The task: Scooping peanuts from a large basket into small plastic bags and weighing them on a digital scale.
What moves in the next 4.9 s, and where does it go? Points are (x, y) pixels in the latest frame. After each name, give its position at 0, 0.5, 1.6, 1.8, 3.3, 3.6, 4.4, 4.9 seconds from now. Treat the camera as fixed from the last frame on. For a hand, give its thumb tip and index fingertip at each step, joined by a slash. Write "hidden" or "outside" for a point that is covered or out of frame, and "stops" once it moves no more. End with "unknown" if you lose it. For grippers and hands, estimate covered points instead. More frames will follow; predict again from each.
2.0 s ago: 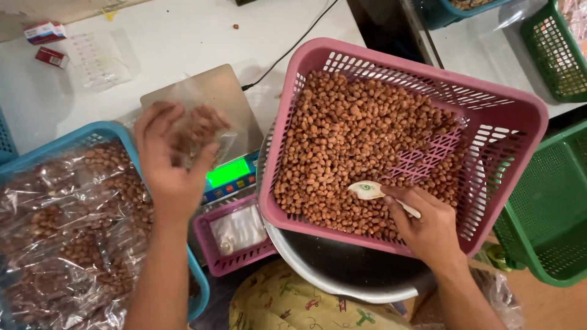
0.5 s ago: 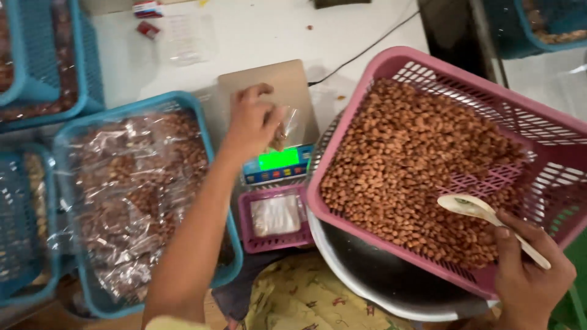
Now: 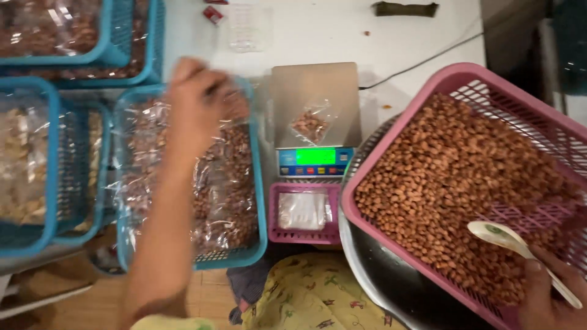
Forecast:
white plastic spoon: (515, 246) (505, 240) (539, 246) (490, 244) (564, 251) outside (541, 245) (534, 248)
small clear peanut bag: (229, 101) (195, 173) hidden hidden hidden hidden hidden hidden
small clear peanut bag: hidden hidden hidden (312, 211) (472, 228) (470, 225) (424, 212) (318, 104)
left hand: (226, 84)/(231, 81) (204, 178)/(195, 157) (328, 225)/(309, 225) (326, 232)/(312, 231) (485, 258)/(484, 229) (482, 253)/(491, 220) (421, 210)/(431, 195) (318, 92)/(320, 84)
right hand: (529, 254)/(537, 248) (517, 245)/(521, 237) (551, 259)/(548, 247) (499, 252)/(489, 241) (574, 278)/(574, 273) outside (567, 259)/(567, 251) (555, 257)/(554, 249)

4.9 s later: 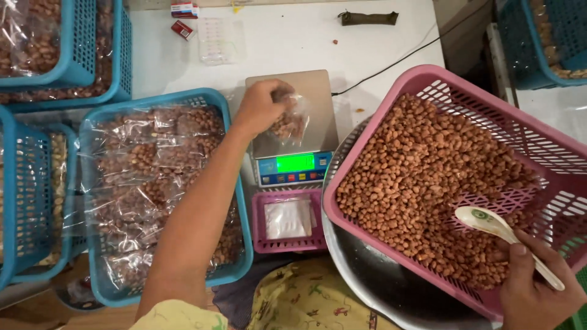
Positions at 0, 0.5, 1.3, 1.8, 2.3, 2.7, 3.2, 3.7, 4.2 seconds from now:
white plastic spoon: (503, 231) (490, 222) (481, 219) (457, 226) (459, 223) (485, 233) (492, 225) (533, 224) (502, 221)
small clear peanut bag: (293, 112) (272, 131) (272, 131) (272, 131) (272, 131) (272, 131) (272, 131) (272, 131) hidden
small clear peanut bag: hidden hidden hidden (334, 175) (374, 195) (422, 208) (446, 213) (429, 204) (285, 115)
left hand: (292, 100)/(293, 93) (114, 137)/(118, 147) (293, 228)/(284, 223) (332, 183)/(320, 200) (366, 195)/(371, 196) (423, 202)/(419, 199) (456, 239)/(465, 209) (437, 227)/(435, 204) (306, 123)/(301, 139)
right hand: (521, 237)/(520, 230) (500, 230)/(509, 219) (497, 229)/(495, 219) (452, 226)/(448, 222) (473, 224)/(466, 218) (505, 235)/(496, 228) (501, 242)/(495, 232) (555, 241)/(554, 231) (514, 231)/(517, 223)

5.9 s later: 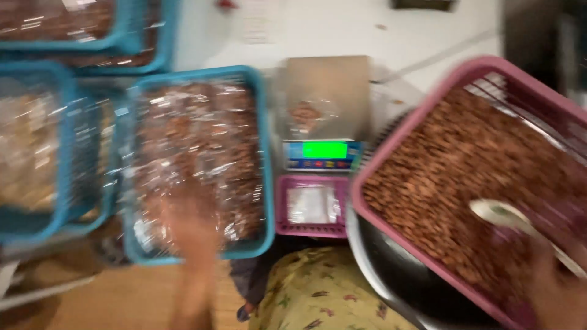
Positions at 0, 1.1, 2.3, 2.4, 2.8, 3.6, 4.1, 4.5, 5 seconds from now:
white plastic spoon: (519, 225) (498, 227) outside outside (560, 239) (487, 229) (558, 240) (580, 239) (539, 240)
small clear peanut bag: (309, 115) (309, 115) (309, 115) (309, 115) (312, 116) (402, 160) (467, 222) (482, 227) (315, 114)
small clear peanut bag: hidden (408, 211) (496, 227) (485, 223) (325, 101) (326, 116) (326, 116) (326, 116) (340, 115)
left hand: (218, 198)/(213, 186) (404, 210)/(412, 201) (509, 250)/(522, 221) (498, 233)/(508, 219) (334, 94)/(320, 108) (397, 184)/(386, 107) (465, 241)/(483, 191) (485, 248)/(494, 204) (331, 97)/(311, 110)
right hand: (543, 233)/(541, 225) (516, 228)/(500, 226) outside outside (579, 253)/(582, 243) (503, 234)/(493, 233) (582, 250)/(570, 240) outside (558, 249)/(558, 242)

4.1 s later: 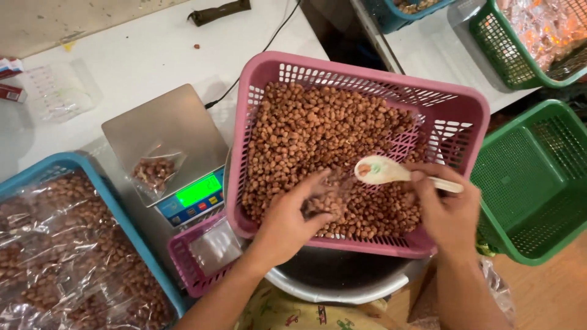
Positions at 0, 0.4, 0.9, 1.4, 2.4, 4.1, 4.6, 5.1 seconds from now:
white plastic spoon: (400, 174) (405, 170) (392, 178) (366, 188) hidden hidden hidden hidden
small clear peanut bag: (327, 200) (341, 197) (161, 164) (162, 165) (165, 165) hidden hidden hidden
small clear peanut bag: (157, 171) (157, 171) (168, 163) (179, 155) (335, 204) (158, 167) stops
left hand: (334, 218)/(328, 165) (351, 214)/(345, 169) (167, 140)/(155, 162) (202, 160)/(160, 128) (338, 203)/(343, 185) outside outside outside
right hand: (415, 174)/(407, 170) (422, 186)/(416, 180) (404, 181)/(404, 173) (375, 192)/(372, 182) (358, 223)/(345, 204) unknown

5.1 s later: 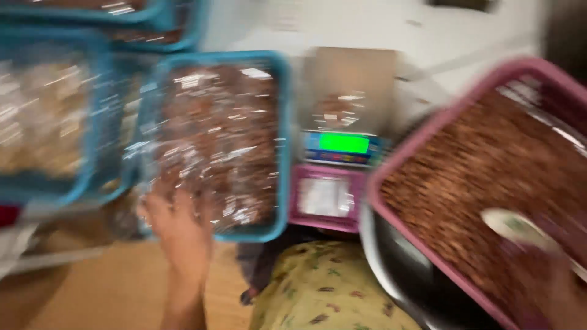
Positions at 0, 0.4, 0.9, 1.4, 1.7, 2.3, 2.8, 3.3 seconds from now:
white plastic spoon: hidden (583, 260) (513, 251) (514, 236) (534, 248) (574, 264) outside outside
small clear peanut bag: hidden hidden (362, 177) (393, 174) (473, 215) (529, 248) (510, 227) (382, 136)
left hand: (217, 195)/(202, 182) (328, 207)/(319, 204) (360, 175)/(349, 182) (404, 193)/(399, 186) (464, 205)/(472, 208) (517, 264)/(529, 237) (514, 253)/(521, 231) (392, 141)/(391, 148)

